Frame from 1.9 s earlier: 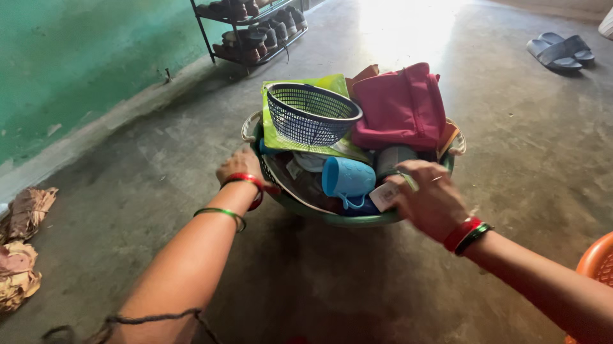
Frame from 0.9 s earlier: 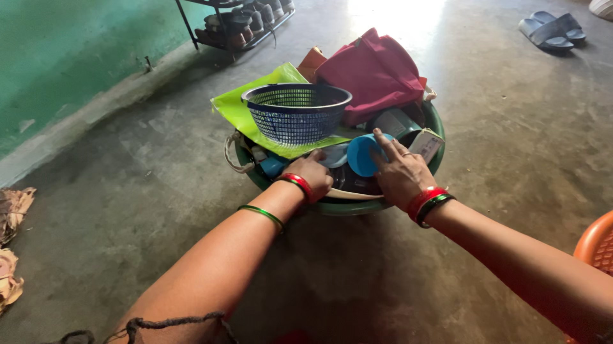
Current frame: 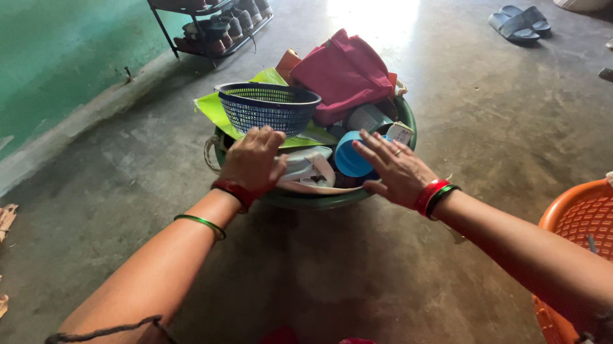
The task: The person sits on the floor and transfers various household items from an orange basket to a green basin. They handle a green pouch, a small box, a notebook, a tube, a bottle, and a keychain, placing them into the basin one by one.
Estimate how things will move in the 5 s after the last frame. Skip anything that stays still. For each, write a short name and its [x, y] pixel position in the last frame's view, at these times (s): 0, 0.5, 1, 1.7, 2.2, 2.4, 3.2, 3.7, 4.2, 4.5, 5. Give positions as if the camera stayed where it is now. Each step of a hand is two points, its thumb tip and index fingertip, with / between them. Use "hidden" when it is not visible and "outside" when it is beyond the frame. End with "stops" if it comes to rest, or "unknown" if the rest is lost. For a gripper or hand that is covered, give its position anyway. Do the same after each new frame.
teal pen: hidden hidden hidden hidden [578, 254] [573, 248] [607, 253] [587, 271] [611, 253] [612, 245] [574, 189]
metal chain with pin ends: hidden hidden hidden hidden [568, 256] [558, 254] [569, 258] [581, 245] [599, 246] [594, 231] [545, 187]
left hand: [288, 157]/[282, 143] [353, 172]/[355, 135] [453, 209]/[484, 176] [605, 284]/outside [540, 268]/[532, 257] [534, 273]/[526, 258] [547, 269]/[549, 239] [585, 274]/[572, 246] [593, 265]/[580, 241] [570, 242]/[569, 233] [507, 208]/[522, 197]
right hand: [365, 187]/[356, 141] [387, 181]/[374, 137] [495, 186]/[495, 140] outside [604, 288]/[593, 270] [575, 277]/[572, 267] [605, 251]/[598, 244] [582, 270]/[584, 272] outside/[611, 249] outside/[607, 241] [568, 199]/[570, 190]

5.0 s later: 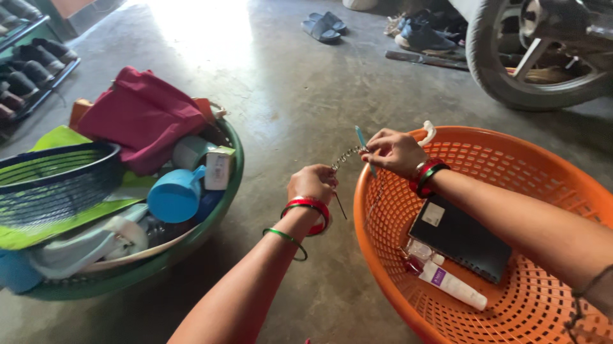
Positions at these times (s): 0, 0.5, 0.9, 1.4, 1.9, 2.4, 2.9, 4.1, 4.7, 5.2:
blue plastic mug: [176, 195] [176, 195] [176, 195] [176, 195] [176, 195] [176, 195] [176, 195] [171, 201] [173, 208] [173, 208]
small white and green box: [219, 167] [219, 167] [219, 167] [219, 167] [219, 167] [219, 167] [219, 167] [206, 171] stops
teal pen: [365, 149] [308, 154] [272, 151] [207, 156] [184, 153] [163, 177] [163, 177] hidden hidden hidden
metal chain with pin ends: [346, 156] [284, 149] [241, 133] [173, 139] [168, 148] [164, 156] [125, 152] hidden hidden hidden
left hand: [327, 185]/[334, 170] [255, 173]/[263, 158] [202, 150]/[210, 136] [139, 156]/[140, 152] [154, 177]/[150, 170] [139, 194]/[134, 190] [131, 191]/[120, 200] [153, 205]/[159, 176] [188, 168]/[179, 165] [278, 188]/[284, 167]
right hand: [364, 158]/[365, 150] [301, 161]/[304, 154] [258, 151]/[273, 149] [201, 149]/[207, 149] [182, 136]/[189, 139] [163, 128]/[174, 121] [173, 141]/[180, 136] [221, 179]/[223, 157] [234, 179]/[233, 154] [300, 171]/[288, 143]

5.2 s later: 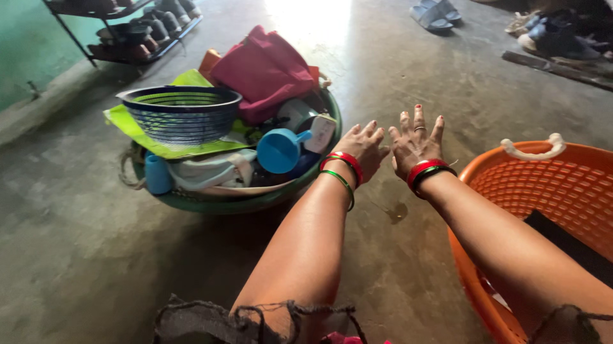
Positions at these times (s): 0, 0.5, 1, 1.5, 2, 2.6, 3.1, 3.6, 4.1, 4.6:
small clear bottle with white cap: hidden [521, 274] [521, 274] [521, 274] [521, 274] [521, 274] [532, 263] [512, 258] [537, 232] [535, 221]
left hand: [376, 166]/[386, 148] [445, 182]/[467, 168] [476, 231]/[473, 227] [491, 266]/[493, 253] [474, 269]/[468, 263] [475, 264]/[472, 263] [475, 259]/[507, 241] [474, 258]/[492, 231] [497, 239]/[482, 231] [491, 226]/[487, 212]
right hand: [398, 156]/[394, 126] [462, 161]/[462, 134] [520, 205]/[524, 181] [512, 266]/[496, 242] [510, 283]/[480, 258] [499, 273]/[499, 257] [499, 269]/[497, 246] [490, 258]/[490, 251] [507, 204]/[496, 216] [473, 265]/[470, 258]

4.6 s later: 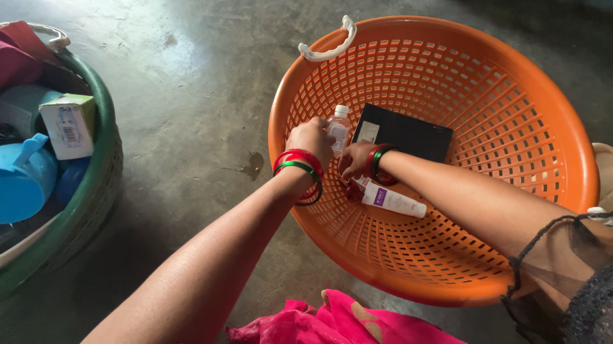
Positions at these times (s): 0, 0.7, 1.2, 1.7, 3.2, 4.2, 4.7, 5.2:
small clear bottle with white cap: [338, 130] [327, 131] [328, 128] [322, 128] [331, 126] [314, 129] [267, 124] [195, 127]
dark red keychain: [353, 190] [337, 170] [358, 133] [360, 202] stops
left hand: [332, 140]/[326, 127] [322, 146]/[318, 132] [323, 141]/[321, 126] [327, 139]/[331, 121] [336, 123]/[351, 131] [350, 140]/[319, 127] [290, 114]/[295, 96] [245, 106]/[244, 86]
right hand: [344, 178]/[341, 171] [338, 148]/[335, 155] [360, 115]/[350, 122] [346, 116]/[334, 122] [352, 98]/[329, 102] [339, 101]/[331, 103] [332, 102]/[317, 103] [278, 88]/[275, 94]

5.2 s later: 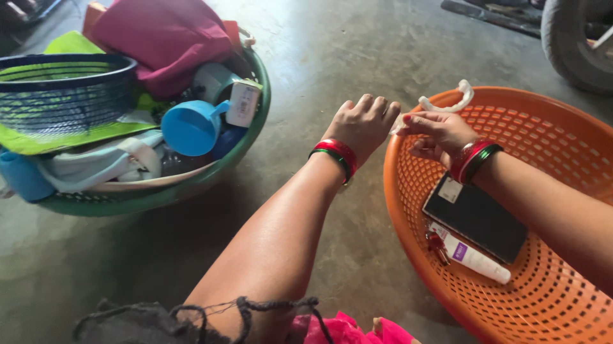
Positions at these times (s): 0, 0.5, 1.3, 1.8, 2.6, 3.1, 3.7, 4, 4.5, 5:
blue plastic mug: [192, 127] [192, 127] [192, 127] [192, 127] [204, 122] [214, 125] [199, 129] stops
small clear bottle with white cap: [397, 127] [363, 111] [304, 106] [284, 85] [234, 70] [161, 104] [161, 104] [161, 104] [161, 104] hidden
left hand: [382, 123]/[390, 107] [349, 118]/[338, 97] [290, 129]/[283, 110] [275, 105]/[255, 83] [171, 109]/[176, 102] [180, 113]/[192, 109] [270, 120]/[286, 85] [291, 127]/[315, 92] [384, 168]/[401, 140] [418, 195]/[433, 170]
right hand: [410, 118]/[402, 121] [379, 97]/[374, 90] [323, 93]/[320, 96] [303, 82]/[306, 103] [245, 76]/[260, 64] [264, 76]/[267, 70] [298, 93]/[295, 65] [321, 99]/[322, 60] [432, 156]/[417, 121] [507, 182]/[504, 150]

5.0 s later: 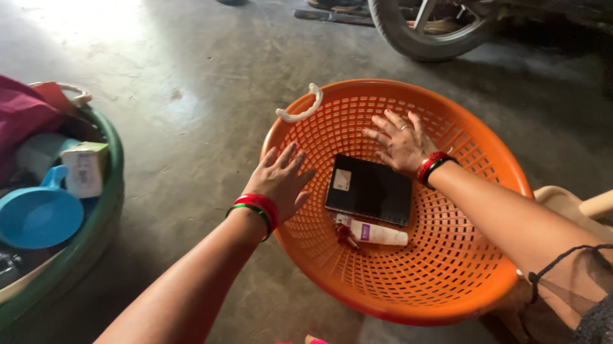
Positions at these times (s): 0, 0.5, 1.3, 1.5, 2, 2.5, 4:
black spiral notebook: [370, 189] [366, 188] [352, 179] [352, 185] [358, 184] [357, 183] [361, 149]
left hand: [307, 196]/[312, 170] [312, 213]/[313, 212] [307, 224]/[316, 206] [313, 221]/[321, 199] [312, 206]/[324, 171] [313, 206]/[325, 178] [321, 167]/[301, 151]
right hand: [378, 155]/[365, 131] [387, 192]/[402, 194] [375, 146]/[391, 148] [362, 171]/[376, 152] [356, 213]/[343, 168] [356, 218]/[337, 174] [390, 117]/[382, 134]

